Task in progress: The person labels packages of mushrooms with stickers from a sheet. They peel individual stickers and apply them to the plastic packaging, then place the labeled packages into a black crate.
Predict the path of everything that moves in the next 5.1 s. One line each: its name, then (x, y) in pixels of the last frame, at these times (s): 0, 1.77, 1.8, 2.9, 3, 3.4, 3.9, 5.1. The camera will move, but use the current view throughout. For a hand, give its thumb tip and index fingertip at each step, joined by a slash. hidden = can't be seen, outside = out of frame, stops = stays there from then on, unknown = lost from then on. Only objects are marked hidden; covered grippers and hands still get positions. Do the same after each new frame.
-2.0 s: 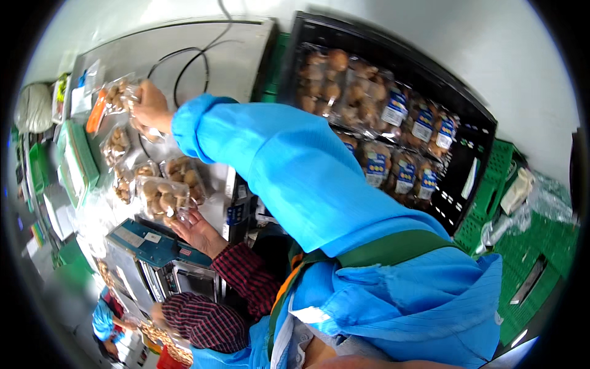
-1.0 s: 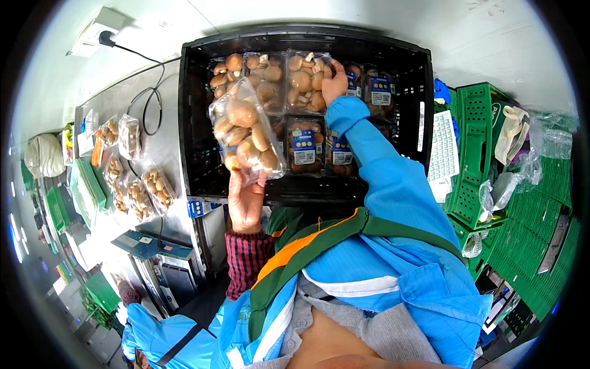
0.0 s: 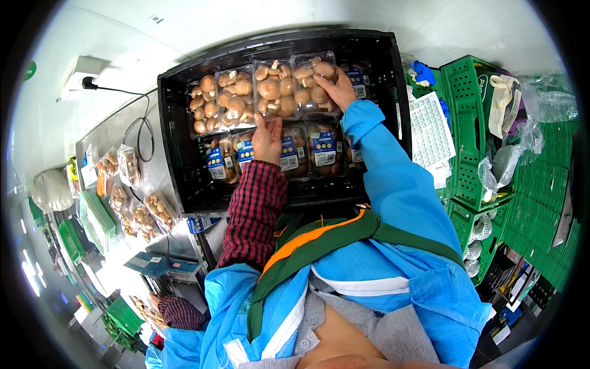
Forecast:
clear pack of mushrooms: (315, 83) (317, 84) (318, 84) hidden hidden hidden hidden (306, 92)
clear pack of mushrooms: (160, 210) (364, 79) (364, 80) (366, 74) stops
clear pack of mushrooms: (128, 165) (128, 165) (128, 165) (128, 165) (128, 165) (128, 165) (112, 155) (188, 176)
clear pack of mushrooms: hidden hidden hidden hidden hidden hidden (143, 207) (224, 169)
left hand: (254, 116)/(266, 114) (308, 99)/(328, 110) (307, 98)/(327, 108) (150, 138)/(155, 133) (132, 162)/(134, 165) (126, 171)/(131, 169) (126, 203)/(124, 199) (226, 191)/(213, 168)
right hand: (314, 78)/(326, 65) (370, 84)/(382, 68) (370, 84)/(382, 68) (234, 82)/(228, 74) (194, 99)/(189, 95) (154, 151)/(148, 148) (120, 153)/(106, 139) (222, 164)/(219, 144)

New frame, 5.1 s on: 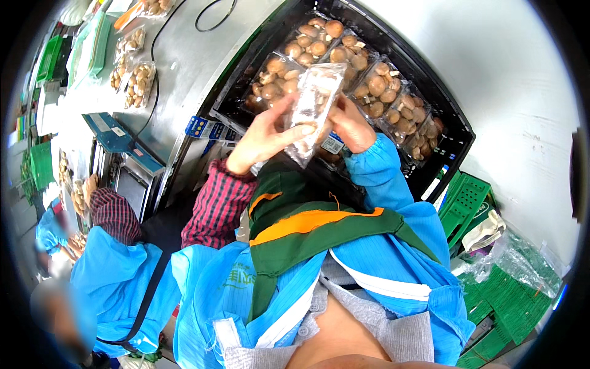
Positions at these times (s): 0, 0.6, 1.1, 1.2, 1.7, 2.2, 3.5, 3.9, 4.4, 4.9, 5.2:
clear pack of mushrooms: (313, 109) (332, 122) (329, 117) (328, 131) (317, 117) (308, 101) (314, 114) stops
clear pack of mushrooms: (157, 6) (157, 6) (157, 6) (157, 6) (157, 6) hidden (163, 6) outside (365, 94) (345, 146) (338, 140)
clear pack of mushrooms: hidden hidden hidden hidden hidden hidden hidden (179, 83) (184, 100) (170, 85) (228, 90)
left hand: (307, 130)/(298, 97) (277, 118)/(271, 68) (310, 105)/(324, 94) (317, 129)/(324, 101) (301, 131)/(296, 106) (309, 136)/(300, 108) (169, 14)/(166, 20) (181, 20)/(186, 14) (196, 117)/(170, 92) (163, 106)/(174, 88) (217, 108)/(197, 73)
right hand: (330, 107)/(319, 83) (350, 124)/(341, 112) (362, 138)/(363, 102) (368, 134)/(366, 109) (321, 116)/(321, 110) (315, 111)/(319, 106) (270, 47)/(283, 56) outside (380, 95)/(374, 83) (358, 146)/(355, 135) (346, 140)/(349, 154)

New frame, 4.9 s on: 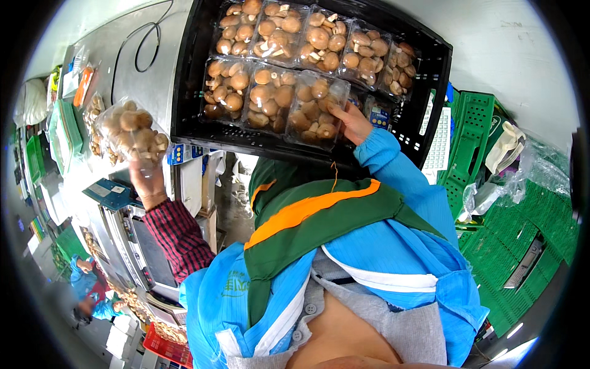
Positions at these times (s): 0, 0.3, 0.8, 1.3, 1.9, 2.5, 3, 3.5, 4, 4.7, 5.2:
clear pack of mushrooms: (132, 135) (175, 115) (330, 103) (360, 121) (350, 117) (362, 116) (353, 111) stops
clear pack of mushrooms: (115, 142) (115, 142) (115, 142) (115, 142) (115, 142) (124, 141) (113, 143) (401, 120) (387, 132) (387, 129) (390, 120)
left hand: (132, 156)/(137, 135) (169, 137)/(142, 116) (289, 104)/(306, 98) (293, 131)/(312, 81) (295, 118)/(305, 79) (137, 158)/(130, 156) (126, 165)/(123, 153) (346, 155)/(358, 110) (335, 146)/(358, 107) (310, 168)/(319, 156) (188, 162)/(189, 162)
right hand: (328, 105)/(323, 96) (317, 105)/(329, 116) (354, 104)/(336, 84) (367, 118)/(370, 112) (355, 115)/(358, 105) (374, 122)/(383, 114) (273, 141)/(280, 112) (408, 135)/(416, 117) (396, 139)/(409, 132) (374, 148)/(391, 128) (302, 133)/(297, 110)

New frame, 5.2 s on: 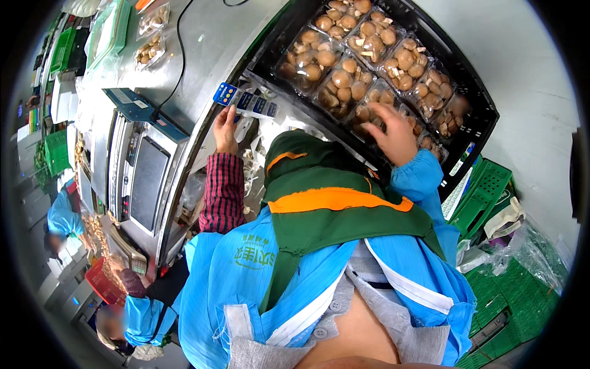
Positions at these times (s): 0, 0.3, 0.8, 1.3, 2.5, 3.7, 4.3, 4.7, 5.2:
white sticker backing strip: (245, 101) (245, 104) (251, 114) (267, 119) (253, 101) (226, 83) (246, 98) (247, 93) (229, 98)
blue and white sticker: (226, 94) (229, 94) (247, 106) (281, 137) (307, 57) stops
blue and white sticker: hidden hidden hidden hidden (265, 123) (338, 21) (336, 10) stops
blue and white sticker: hidden hidden hidden hidden hidden hidden hidden (257, 109) (351, 49)
left hand: (230, 109)/(230, 110) (218, 94)/(227, 91) (251, 116)/(256, 118) (264, 105)/(285, 111) (248, 97)/(267, 101) (201, 82)/(225, 78) (242, 112)/(253, 119) (238, 91)/(255, 94) (200, 84)/(222, 80)
right hand: (367, 127)/(371, 105) (339, 132)/(338, 110) (314, 126)/(312, 92) (294, 126)/(286, 117) (277, 125)/(265, 109) (346, 14)/(350, 15) (334, 26)/(342, 8) (266, 109)/(260, 102) (366, 44)/(366, 42)

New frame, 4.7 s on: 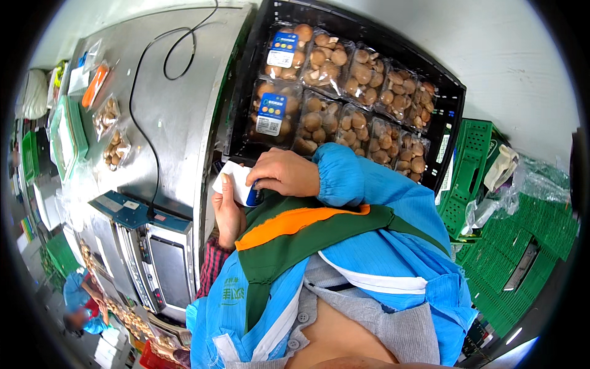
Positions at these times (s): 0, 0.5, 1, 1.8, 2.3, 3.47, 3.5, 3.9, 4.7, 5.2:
white sticker backing strip: (235, 182) (217, 187) (246, 194) (277, 192) (253, 194) (285, 199) (283, 201) (268, 217) (281, 203) (280, 203)
blue and white sticker: (252, 195) (313, 101) (325, 59) stops
blue and white sticker: hidden hidden hidden (295, 208) (365, 125) (365, 75) stops
blue and white sticker: hidden hidden hidden hidden hidden (298, 211) (298, 211) (321, 126) (316, 125) (316, 125)
left hand: (223, 177)/(239, 172) (184, 182)/(202, 169) (231, 200)/(261, 193) (269, 179)/(285, 178) (215, 192)/(233, 179) (271, 191)/(284, 186) (260, 191)/(274, 185) (243, 204)/(271, 201) (276, 195)/(287, 189) (256, 192)/(271, 183)
right hand: (259, 190)/(250, 185) (325, 86)/(324, 82) (323, 57)/(334, 42) (306, 207)/(297, 203) (369, 110)/(365, 104) (317, 211)/(312, 208) (321, 207)/(317, 205) (324, 119)/(331, 109) (305, 219)/(294, 212) (320, 209)/(319, 205)

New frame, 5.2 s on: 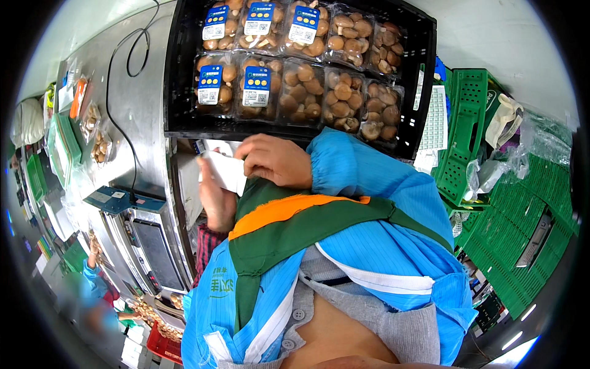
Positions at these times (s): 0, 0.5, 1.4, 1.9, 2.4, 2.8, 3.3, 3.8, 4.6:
white sticker backing strip: (226, 171) (233, 185) (231, 160) (209, 179) (242, 168) (233, 155) (244, 156) (225, 147) (252, 170)
blue and white sticker: (239, 180) (305, 96) stops
blue and white sticker: hidden hidden (246, 176) (355, 39) (347, 31) (352, 31) stops
blue and white sticker: hidden hidden hidden hidden hidden (245, 169) (253, 173) (272, 146) (337, 100)
left hand: (198, 162)/(216, 152) (202, 166)/(231, 164) (220, 153)/(236, 147) (181, 164)/(203, 154) (239, 179)/(248, 174) (224, 149)/(239, 144) (234, 147)/(249, 142) (193, 146)/(210, 136) (245, 169)/(257, 166)
right hand: (251, 170)/(248, 167) (307, 85)/(316, 77) (258, 172)/(250, 169) (356, 30)/(362, 24) (345, 41)/(349, 18) (263, 168)/(249, 158) (272, 169)/(263, 161) (307, 137)/(305, 132) (343, 112)/(344, 86)

